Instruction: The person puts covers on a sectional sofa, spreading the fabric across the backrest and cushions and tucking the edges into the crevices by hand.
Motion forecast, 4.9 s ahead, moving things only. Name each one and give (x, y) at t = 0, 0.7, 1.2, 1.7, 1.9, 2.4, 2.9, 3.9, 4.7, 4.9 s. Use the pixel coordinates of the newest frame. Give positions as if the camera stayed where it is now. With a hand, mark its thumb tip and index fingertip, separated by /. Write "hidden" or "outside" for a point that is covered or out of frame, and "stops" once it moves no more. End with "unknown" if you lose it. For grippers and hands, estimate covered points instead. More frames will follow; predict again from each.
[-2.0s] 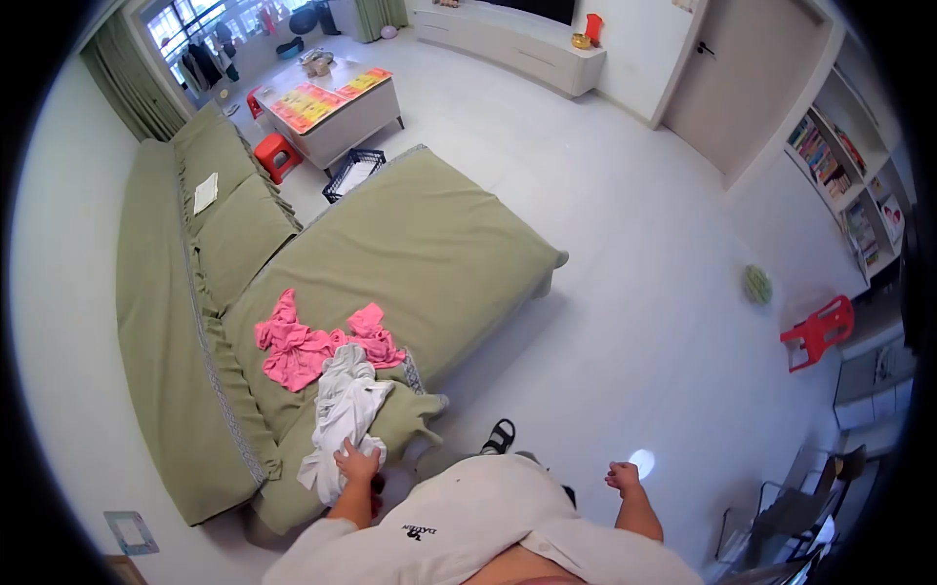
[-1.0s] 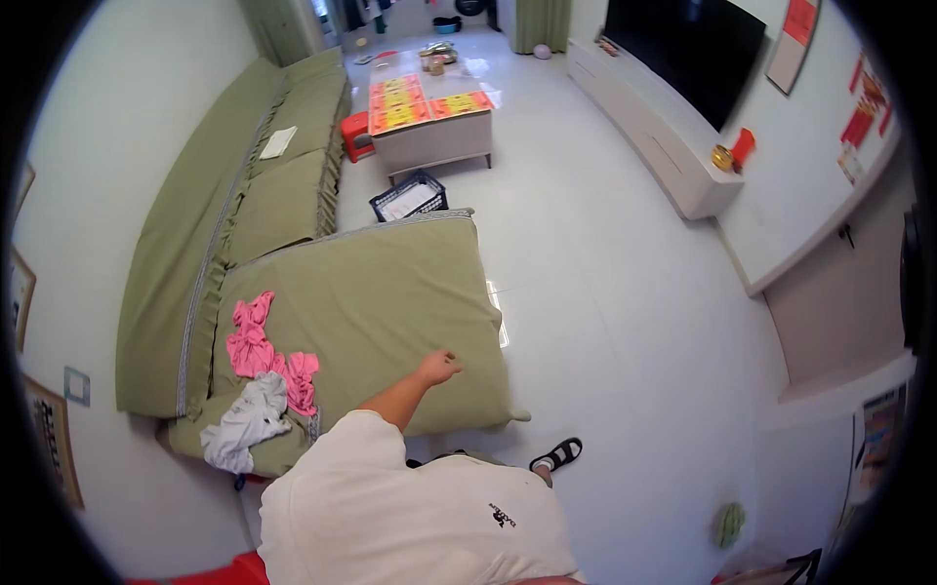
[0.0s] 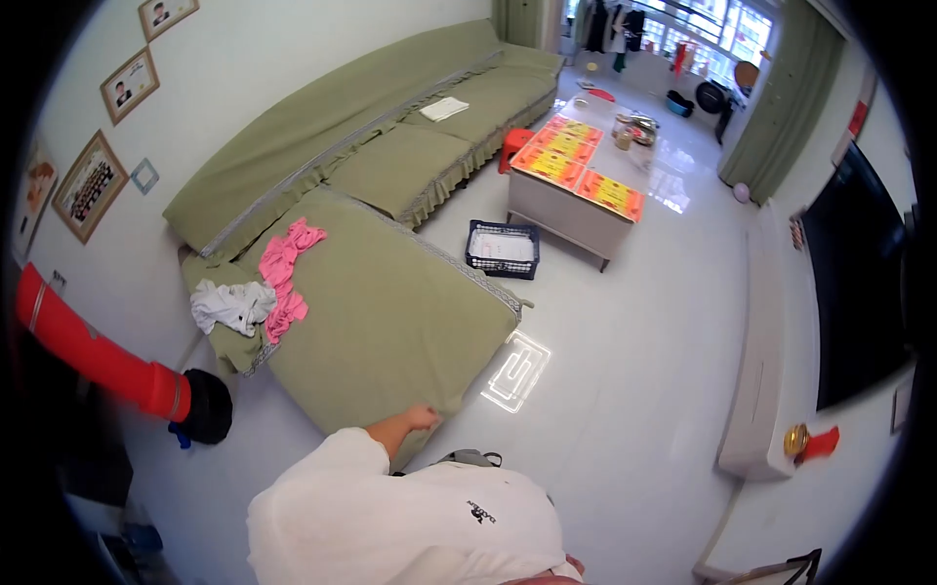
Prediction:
green sofa backrest cover: (329, 117) (329, 117) (329, 117) (329, 117) (329, 117) (329, 117) (329, 117) (329, 117) (361, 121) (367, 124)
left hand: (438, 421)/(433, 420) (521, 407)/(517, 416) (510, 300)/(505, 310) (520, 250)/(517, 260) (519, 255)/(518, 267) (433, 223)/(435, 230) (383, 195)/(382, 201) (394, 98)/(386, 104) (328, 66)/(321, 69) (329, 69)/(325, 74)
right hand: (569, 551)/(567, 557) (695, 339)/(695, 342) (641, 275)/(642, 278) (618, 210)/(619, 209) (586, 174)/(587, 176) (525, 165)/(529, 167) (523, 144)/(528, 147) (508, 106)/(509, 108) (396, 56)/(396, 54) (373, 51)/(371, 48)

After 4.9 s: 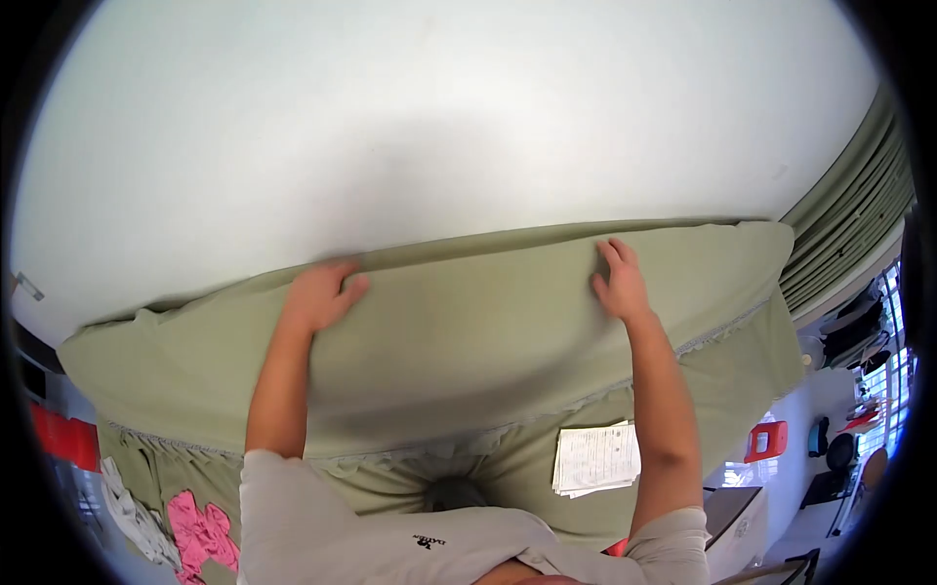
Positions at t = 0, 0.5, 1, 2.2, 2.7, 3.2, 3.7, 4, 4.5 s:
green sofa backrest cover: (461, 336) (464, 338) (471, 328) (430, 351) (438, 355) (434, 354) (443, 358) (421, 354) (372, 367)
left hand: (363, 280)/(354, 268) (357, 264)/(355, 262) (337, 223)/(340, 219) (365, 278)/(349, 283) (363, 281)/(349, 280) (370, 281)/(368, 275) (411, 280)/(396, 274) (340, 280)/(317, 284) (269, 302)/(258, 301)
right hand: (600, 274)/(604, 248) (593, 242)/(587, 237) (619, 213)/(616, 210) (529, 261)/(529, 248) (524, 268)/(529, 253) (498, 266)/(505, 254) (495, 272)/(492, 257) (489, 273)/(488, 259) (497, 272)/(496, 256)

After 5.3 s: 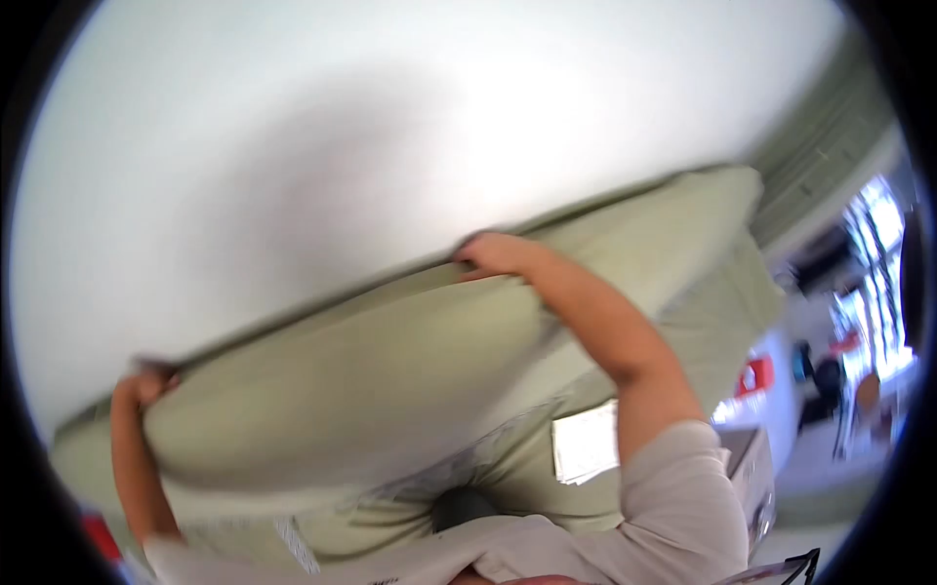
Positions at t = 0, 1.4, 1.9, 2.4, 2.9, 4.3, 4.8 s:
green sofa backrest cover: (395, 388) (487, 357) (470, 340) (369, 374) stops
green sofa seat cover: (527, 475) (527, 475) (527, 475) (527, 475) (527, 475) (468, 518) (468, 517)
left hand: (183, 379)/(177, 375) (272, 346)/(258, 339) (234, 346)/(209, 350) outside outside outside outside
right hand: (469, 280)/(470, 262) (509, 237)/(526, 225) (626, 523)/(632, 521) (638, 534)/(642, 522) (626, 557)/(627, 544) outside/(537, 583) outside/(537, 582)

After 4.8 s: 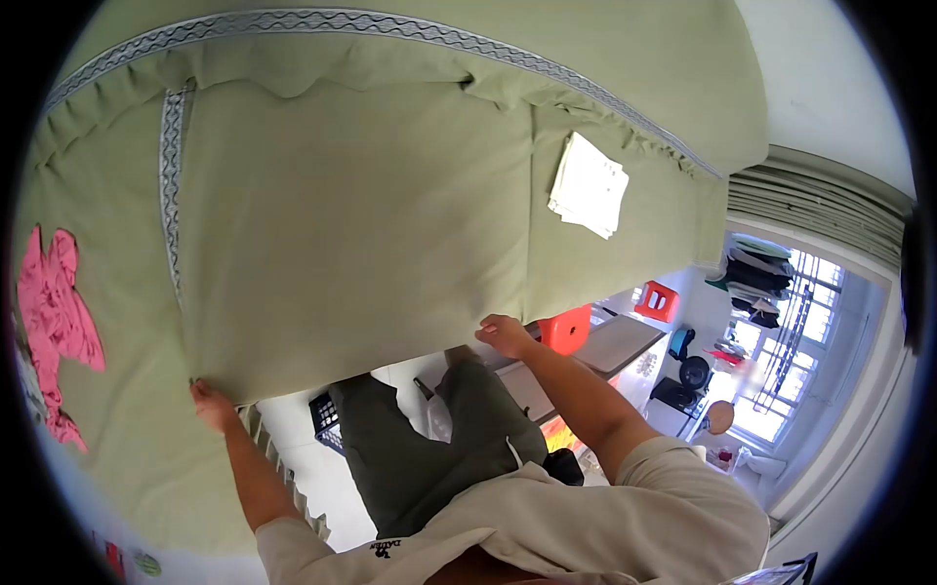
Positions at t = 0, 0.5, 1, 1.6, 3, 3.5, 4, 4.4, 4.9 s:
green sofa seat cover: (395, 227) (396, 231) (392, 232) (400, 231) (387, 218) (365, 227) (359, 213) (398, 213) (453, 226)
green chaise cover with patterned trim: (139, 380) (139, 380) (139, 397) (133, 375) (133, 353) (129, 264) (164, 175) stops
left hand: (196, 383)/(195, 383) (233, 392)/(217, 395) (231, 426)/(224, 432) (232, 427)/(226, 434) (207, 214)/(183, 199) (183, 165)/(169, 172) (218, 113)/(211, 103) (215, 122)/(197, 107) (275, 401)/(243, 390)
right hand: (479, 335)/(485, 327) (493, 315)/(498, 319) (502, 325)/(495, 326) (514, 336)/(512, 342) (494, 320)/(508, 301) (509, 312)/(513, 308) (503, 312)/(511, 310) (504, 311)/(513, 308) (583, 201)/(575, 200)

